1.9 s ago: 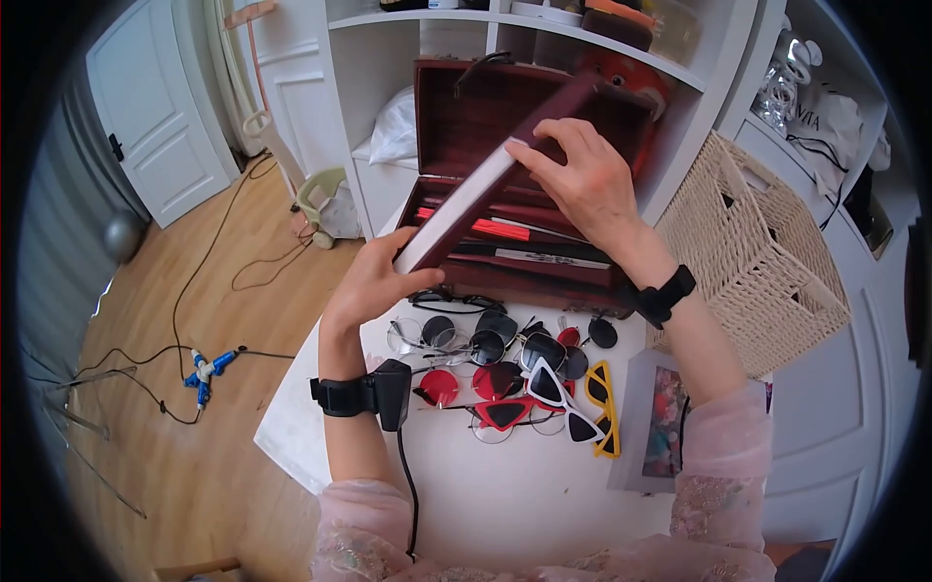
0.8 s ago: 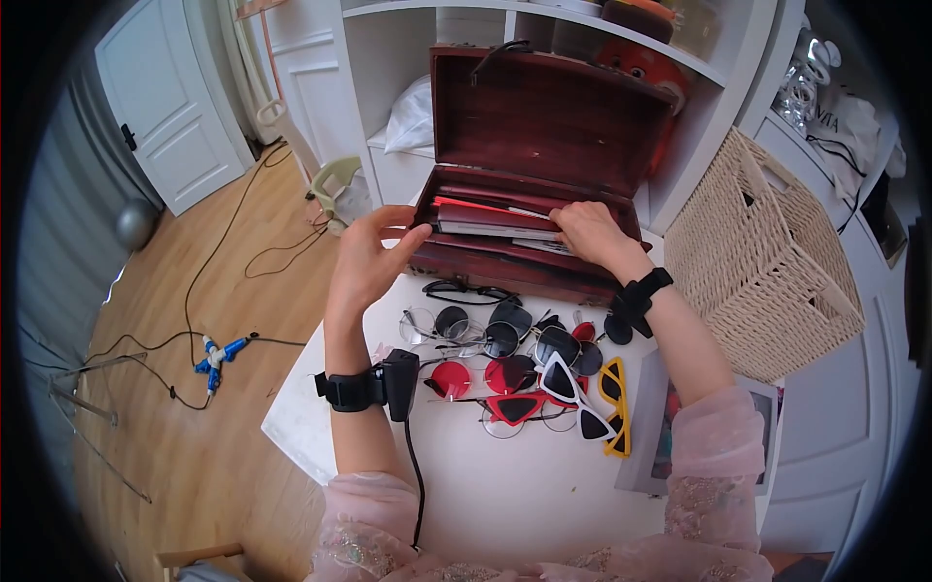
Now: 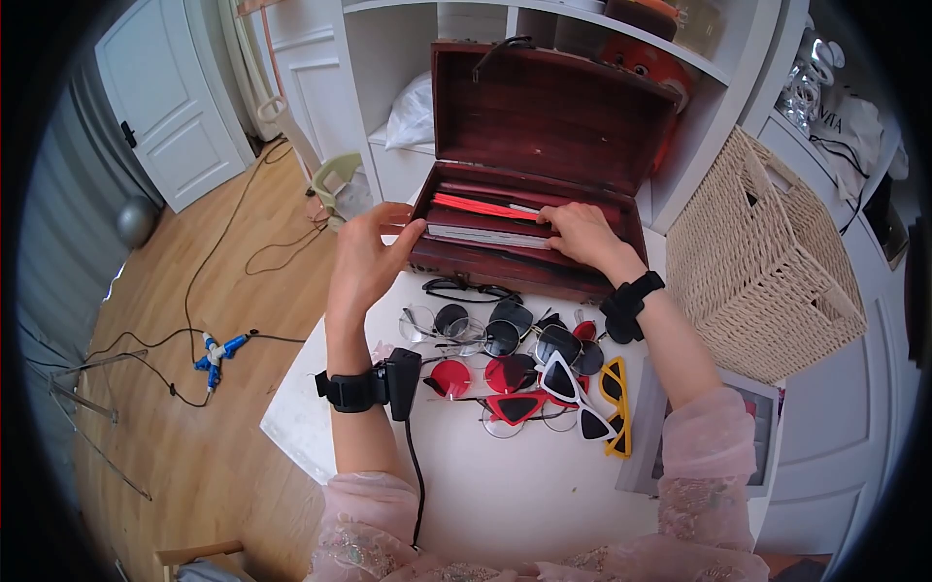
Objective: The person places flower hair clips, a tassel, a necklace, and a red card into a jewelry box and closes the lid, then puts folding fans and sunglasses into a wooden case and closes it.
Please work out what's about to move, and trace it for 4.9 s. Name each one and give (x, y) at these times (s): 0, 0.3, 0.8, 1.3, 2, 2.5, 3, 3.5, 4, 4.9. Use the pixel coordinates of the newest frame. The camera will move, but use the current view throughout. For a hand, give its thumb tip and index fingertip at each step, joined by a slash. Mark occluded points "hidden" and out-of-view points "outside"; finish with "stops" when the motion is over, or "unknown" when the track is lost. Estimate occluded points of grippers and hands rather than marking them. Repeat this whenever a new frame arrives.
maroon and white folding fan: (508, 237) (513, 236) (506, 235) (514, 242) (507, 240) (527, 247) stops
square metal-framed dark sunglasses: (534, 332) (534, 332) (534, 332) (534, 332) (534, 332) (534, 332) (533, 334) (547, 334) (579, 280) (605, 271)
left hand: (424, 226)/(411, 214) (417, 224)/(404, 215) (417, 226)/(406, 217) (421, 230)/(411, 221) (428, 236)/(417, 222) (438, 241)/(426, 226) (434, 244)/(422, 229) (440, 250)/(430, 234) (442, 253)/(431, 235) (452, 264)/(443, 244)
right hand: (552, 239)/(545, 223) (579, 243)/(572, 228) (585, 242)/(580, 227) (595, 246)/(591, 230) (571, 256)/(574, 248) (547, 321)/(551, 312) (538, 335)/(544, 328) (552, 330)/(556, 321) (584, 277)/(589, 266) (606, 272)/(609, 263)

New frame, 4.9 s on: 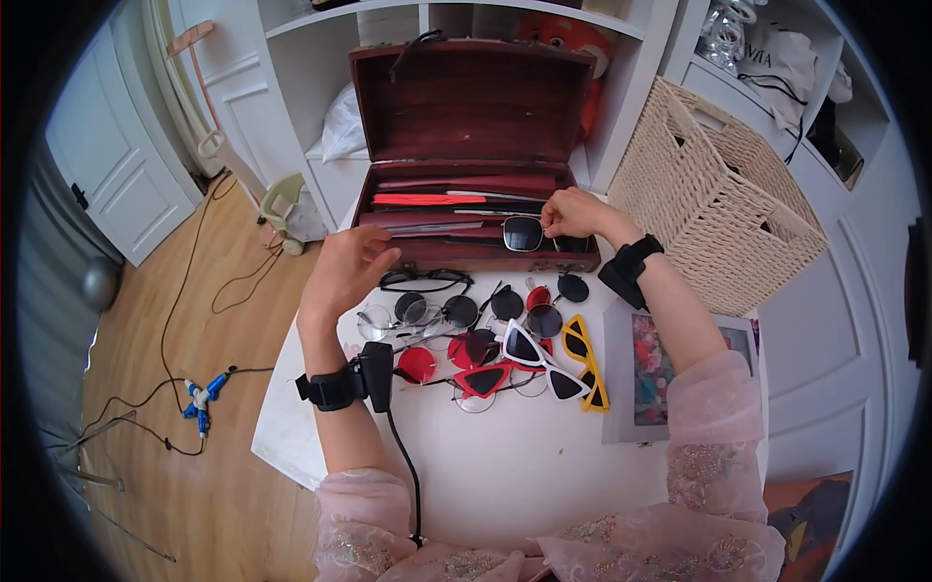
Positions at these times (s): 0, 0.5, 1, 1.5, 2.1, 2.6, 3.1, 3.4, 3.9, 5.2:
left hand: (393, 254)/(383, 237) (395, 254)/(382, 239) (396, 257)/(385, 243) (406, 260)/(395, 244) (404, 263)/(392, 245) (404, 263)/(394, 245) (429, 268)/(421, 249) (422, 272)/(413, 260) (407, 281)/(407, 275) (401, 299)/(399, 279)
right hand: (549, 237)/(550, 229) (553, 237)/(550, 227) (553, 237)/(554, 220) (546, 246)/(544, 230) (564, 242)/(563, 226) (545, 237)/(545, 225) (560, 256)/(566, 241) (580, 265)/(586, 250) (593, 271)/(599, 259) (596, 286)/(603, 266)

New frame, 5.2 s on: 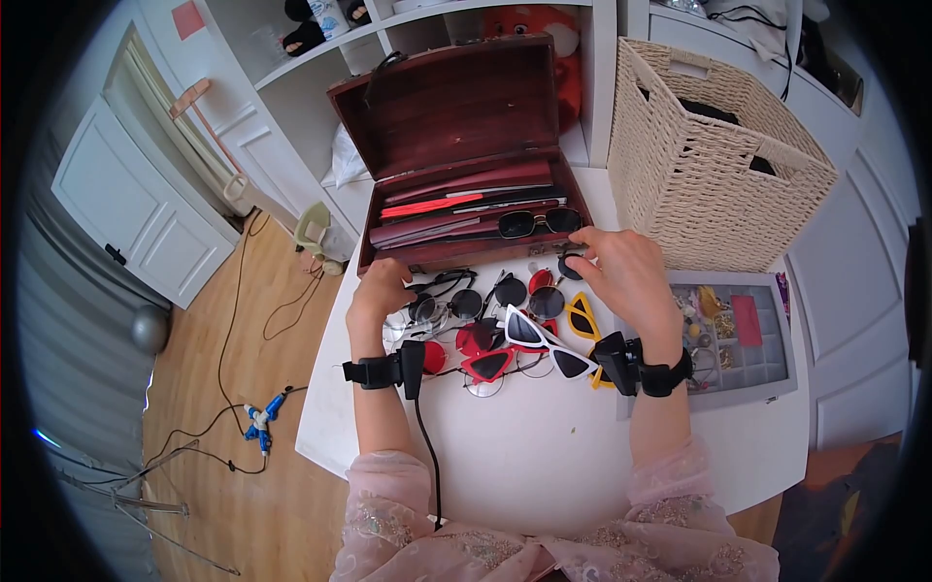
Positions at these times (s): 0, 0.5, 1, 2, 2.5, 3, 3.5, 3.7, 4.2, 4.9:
black cat-eye sunglasses with gold trim: (435, 282) (435, 286) (434, 287) (442, 261) (440, 226) (440, 220) (450, 225) (461, 229) (491, 245) (509, 258)
left hand: (410, 300)/(408, 283) (421, 302)/(415, 291) (431, 300)/(423, 296) (440, 271)/(430, 262) (439, 236)/(429, 222) (442, 233)/(433, 219) (454, 237)/(445, 223) (463, 240)/(455, 226) (486, 259)/(481, 242) (501, 265)/(498, 246)
right hand: (575, 261)/(581, 240) (574, 264)/(580, 242) (572, 266)/(580, 245) (569, 273)/(576, 251) (564, 267)/(573, 247) (548, 276)/(557, 257) (546, 272)/(548, 257) (545, 266)/(550, 256) (545, 259)/(554, 247) (545, 258)/(543, 247)

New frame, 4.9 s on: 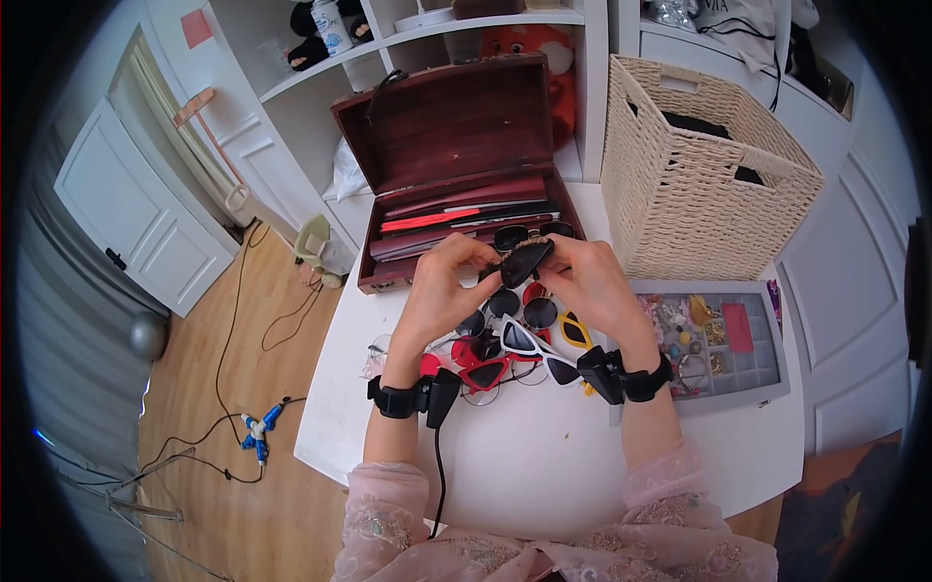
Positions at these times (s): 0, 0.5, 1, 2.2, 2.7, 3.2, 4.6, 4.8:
black cat-eye sunglasses with gold trim: (502, 269) (515, 272) (495, 268) (400, 224) (409, 238) (417, 238) (409, 241) (410, 243)
left hand: (495, 276)/(492, 257) (506, 294)/(509, 267) (490, 292)/(487, 264) (400, 242)/(389, 227) (404, 247)/(402, 232) (412, 245)/(411, 230) (401, 244)/(406, 234) (404, 249)/(413, 237)
right hand: (536, 269)/(534, 259) (537, 274)/(534, 265) (534, 277)/(529, 261) (557, 305)/(560, 280) stops

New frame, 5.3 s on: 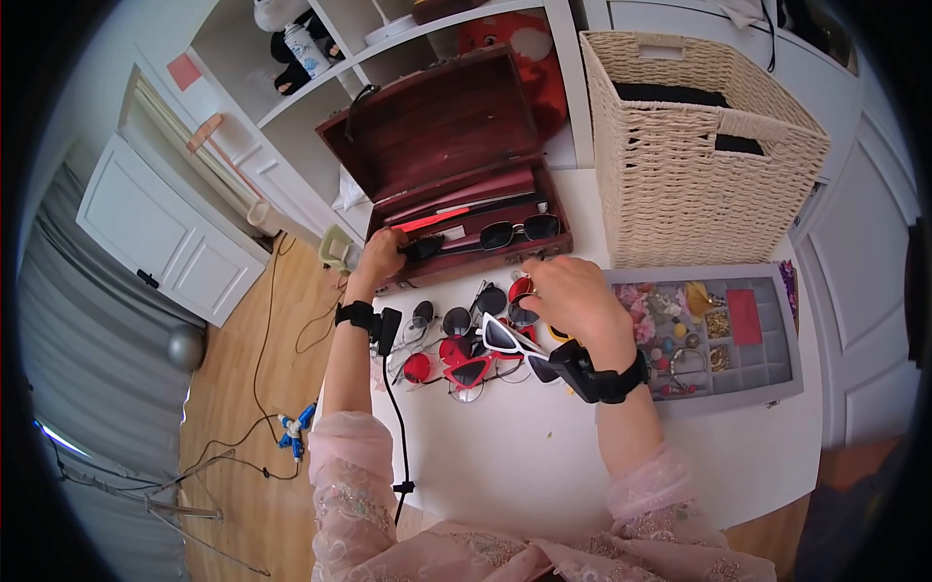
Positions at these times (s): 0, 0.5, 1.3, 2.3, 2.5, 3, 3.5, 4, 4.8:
white cat-eye sunglasses: (523, 352) (523, 352) (523, 352) (523, 352) (523, 352) (524, 349) (531, 344) (543, 344) (524, 291)
left hand: (399, 256)/(403, 243) (397, 251)/(399, 240) (422, 282)/(420, 275) (367, 306)/(361, 291) stops
right hand: (529, 302)/(532, 275) (536, 297)/(539, 269) (534, 305)/(537, 279) (489, 348)/(488, 321) (518, 349)/(518, 323) (525, 364)/(539, 344) (528, 353)/(544, 341) (537, 361)/(551, 339) (519, 304)/(531, 282)

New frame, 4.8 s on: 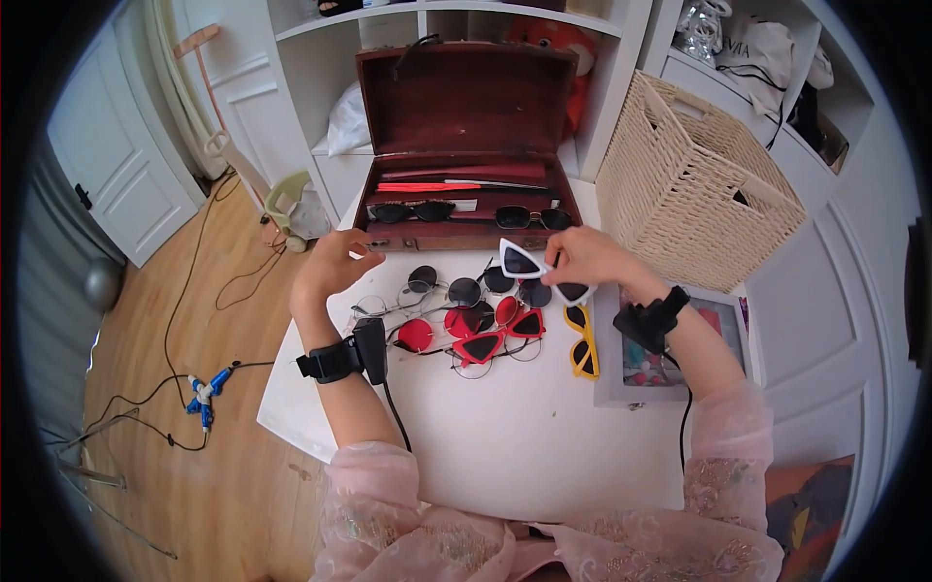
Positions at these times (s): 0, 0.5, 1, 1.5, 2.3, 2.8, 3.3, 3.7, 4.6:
white cat-eye sunglasses: (548, 274) (509, 201) (499, 201) (489, 206) (518, 171) (508, 176) (509, 177) (519, 172) (527, 176)
right hand: (547, 284)/(556, 267) (510, 205)/(512, 187) (502, 206)/(501, 189) (492, 213)/(494, 195) (519, 182)/(523, 167) (508, 184)/(511, 167) (518, 187)/(511, 170) (532, 183)/(530, 165) (543, 182)/(540, 166)

